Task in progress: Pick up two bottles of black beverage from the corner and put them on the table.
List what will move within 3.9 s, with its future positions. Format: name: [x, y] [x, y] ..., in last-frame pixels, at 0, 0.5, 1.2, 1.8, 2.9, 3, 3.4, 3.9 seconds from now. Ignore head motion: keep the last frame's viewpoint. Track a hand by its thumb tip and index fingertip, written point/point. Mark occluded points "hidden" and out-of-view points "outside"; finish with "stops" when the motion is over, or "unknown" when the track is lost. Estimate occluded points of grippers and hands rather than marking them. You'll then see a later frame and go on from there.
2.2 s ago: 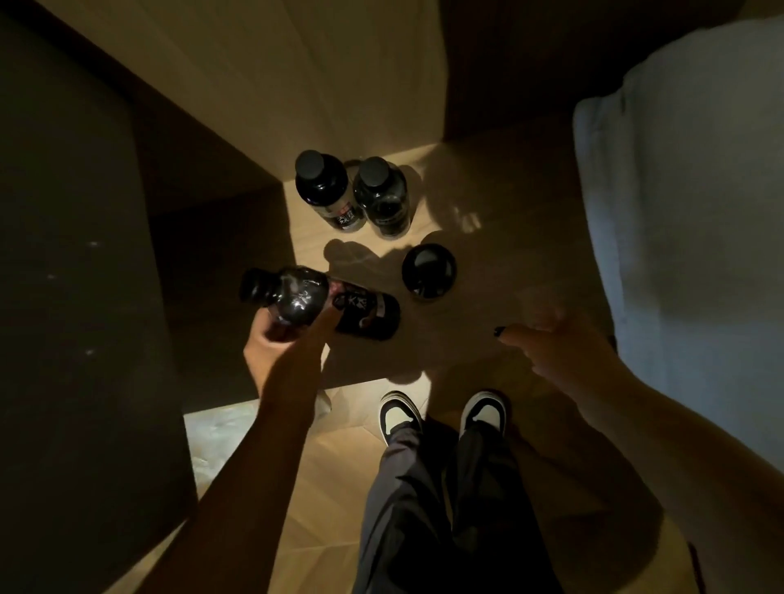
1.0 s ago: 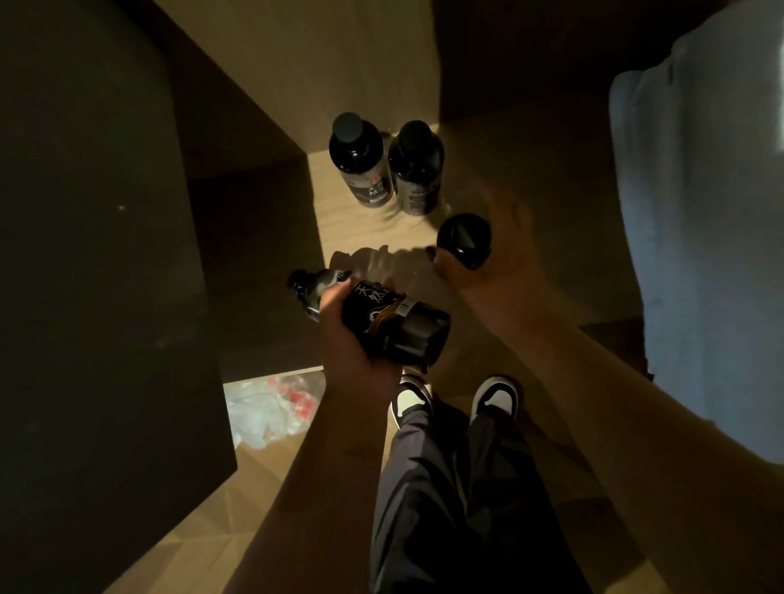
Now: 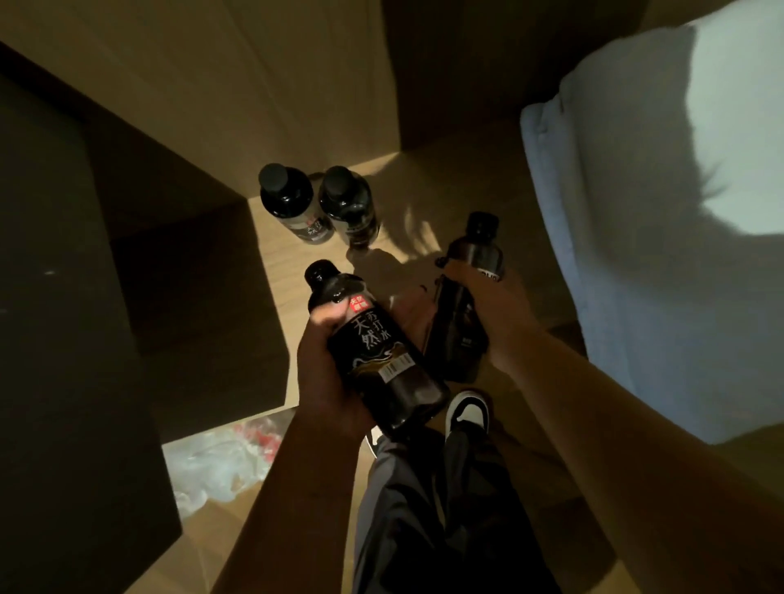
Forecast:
black beverage bottle: [376, 352] [289, 408] hidden hidden hidden hidden hidden hidden
black beverage bottle: [464, 300] [531, 316] hidden hidden hidden hidden hidden hidden
left hand: [360, 307]/[392, 298] [280, 314]/[326, 321] unknown
right hand: [441, 267]/[453, 258] [479, 266]/[478, 255] unknown

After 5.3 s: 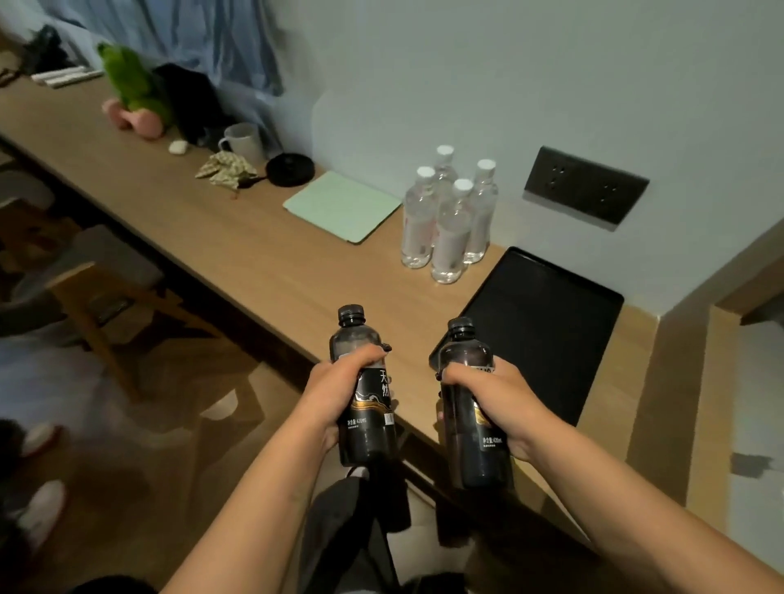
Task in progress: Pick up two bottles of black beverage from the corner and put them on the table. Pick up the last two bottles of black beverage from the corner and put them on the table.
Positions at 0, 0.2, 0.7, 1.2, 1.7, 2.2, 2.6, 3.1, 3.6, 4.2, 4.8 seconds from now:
black beverage bottle: [363, 389] [366, 326] [381, 251] [387, 250] [394, 250] [391, 253] [391, 253] [391, 253] hidden hidden hidden
black beverage bottle: [472, 408] [457, 356] [428, 280] [435, 277] [436, 270] [433, 271] [433, 271] [433, 271] hidden hidden hidden
left hand: [389, 357]/[386, 364] [392, 297]/[387, 309] [398, 255]/[392, 239] [397, 261]/[391, 239] [402, 262]/[398, 244] [400, 228]/[394, 183] [471, 257]/[472, 191] outside unknown
right hand: [437, 384]/[443, 370] [421, 319]/[433, 316] [402, 257]/[424, 248] [410, 260]/[434, 251] [413, 258]/[429, 245] [417, 261]/[475, 239] [477, 306]/[551, 267] outside unknown

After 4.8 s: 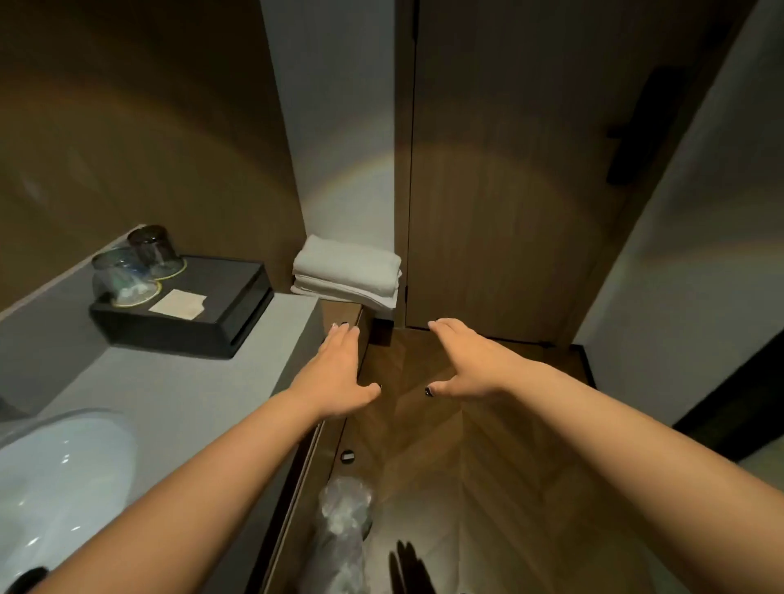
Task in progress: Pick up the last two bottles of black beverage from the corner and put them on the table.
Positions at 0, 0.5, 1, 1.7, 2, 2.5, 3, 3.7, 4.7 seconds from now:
black beverage bottle: hidden hidden [263, 343] [263, 343] [263, 343] [263, 343] [263, 343] [263, 345] [297, 318]
left hand: [382, 380]/[355, 319] [410, 312]/[374, 276] [377, 272]/[344, 256] [364, 220]/[333, 213] [343, 224]/[314, 221] [295, 256]/[268, 259] [281, 300]/[255, 305] [270, 329]/[255, 328] [282, 298]/[269, 298]
right hand: [421, 388]/[426, 316] [453, 307]/[443, 261] [405, 260]/[394, 236] [382, 213]/[366, 203] [356, 216]/[348, 216] [300, 238]/[284, 237] [295, 277]/[279, 277] [305, 304]/[289, 305] [309, 310]/[291, 310]

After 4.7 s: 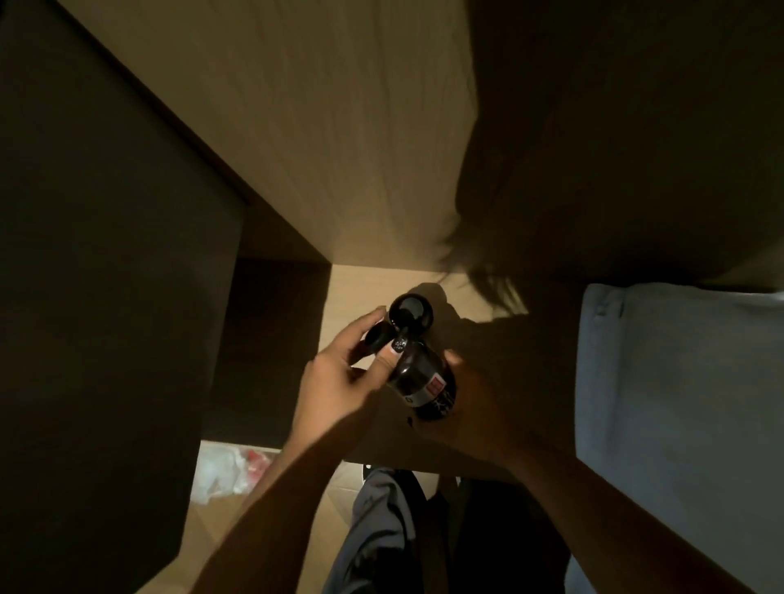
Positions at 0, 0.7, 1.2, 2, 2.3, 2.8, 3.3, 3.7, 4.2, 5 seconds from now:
black beverage bottle: [414, 371] [501, 404] [546, 401] hidden hidden hidden hidden hidden hidden hidden
black beverage bottle: [410, 315] [405, 317] [384, 377] hidden hidden hidden hidden hidden hidden hidden
left hand: [393, 347]/[390, 305] [423, 332]/[399, 301] [350, 320]/[398, 326] unknown
right hand: [409, 420]/[414, 358] [464, 425]/[485, 400] [481, 442]/[501, 401] unknown

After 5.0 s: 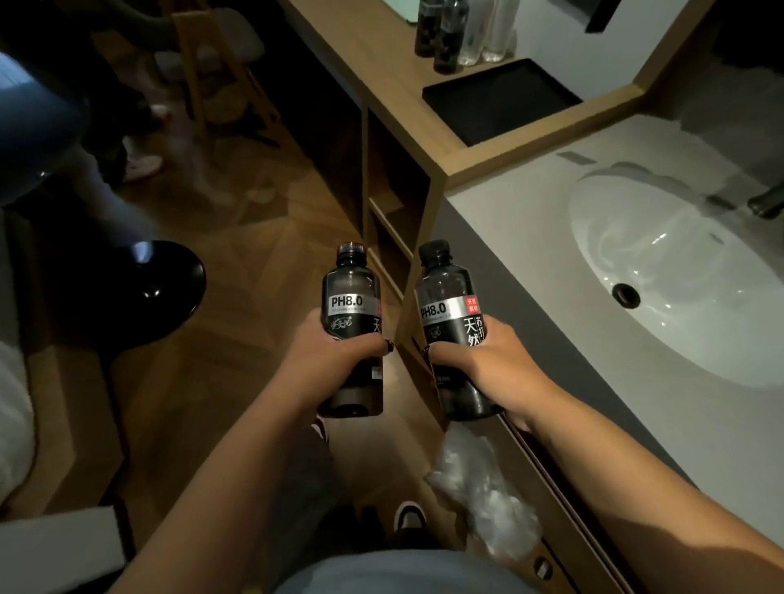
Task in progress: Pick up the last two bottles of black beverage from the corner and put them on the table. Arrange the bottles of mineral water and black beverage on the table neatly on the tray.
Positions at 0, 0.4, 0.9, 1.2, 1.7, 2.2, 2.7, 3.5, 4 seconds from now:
black beverage bottle: [453, 333] [387, 188] [392, 59] [419, 5] outside [423, 1] [418, 23] stops
black beverage bottle: [352, 333] [304, 184] [329, 50] outside outside outside [405, 2] outside outside
left hand: [389, 348]/[368, 323] [331, 208]/[329, 194] [349, 77]/[347, 66] [377, 10]/[373, 8] outside [393, 12]/outside [402, 26]/[411, 13] outside outside
right hand: [424, 356]/[435, 336] [362, 198]/[373, 193] [366, 60]/[381, 69] [395, 1]/[413, 15] outside outside/[425, 5] [402, 30]/[422, 17] [415, 42]/[451, 24] outside

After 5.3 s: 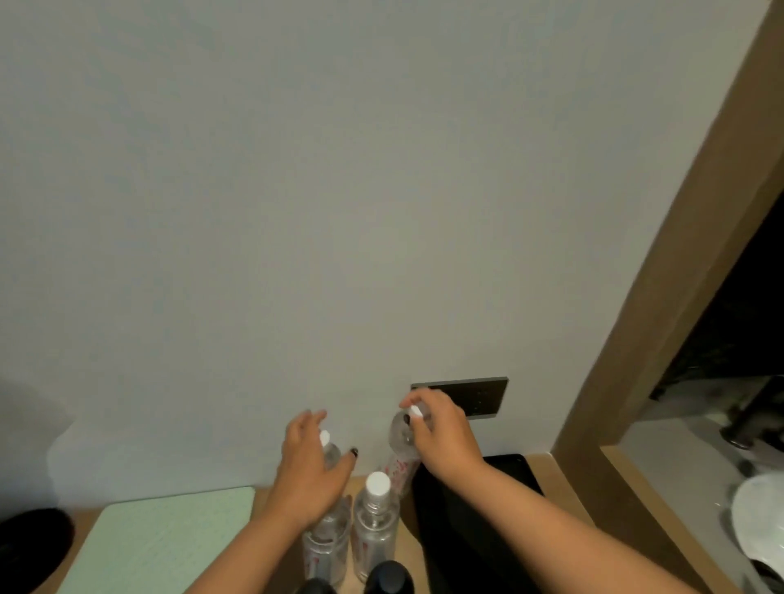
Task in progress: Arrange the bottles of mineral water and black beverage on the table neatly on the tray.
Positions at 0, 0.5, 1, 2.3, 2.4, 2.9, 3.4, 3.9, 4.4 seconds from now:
clear water bottle with white cap: [403, 451] [460, 376] [502, 425] [477, 447] [474, 449] [473, 449] [476, 448] [502, 439] [502, 439]
clear water bottle with white cap: [375, 527] [375, 527] [375, 527] [375, 527] [375, 527] [391, 519] [389, 502] [447, 459] [471, 495]
left hand: [356, 449]/[327, 403] [483, 411]/[454, 356] [550, 456]/[520, 422] [400, 462]/[402, 447] [398, 460]/[399, 444] [407, 471]/[403, 466] [393, 443]/[390, 440] [446, 366]/[441, 364] [456, 392]/[452, 389]
right hand: [414, 411]/[399, 406] [503, 297]/[496, 273] [499, 315]/[486, 327] [478, 430]/[476, 409] [475, 434]/[475, 412] [465, 440]/[475, 420] [476, 439]/[492, 412] [490, 461]/[458, 485] [498, 531]/[474, 524]

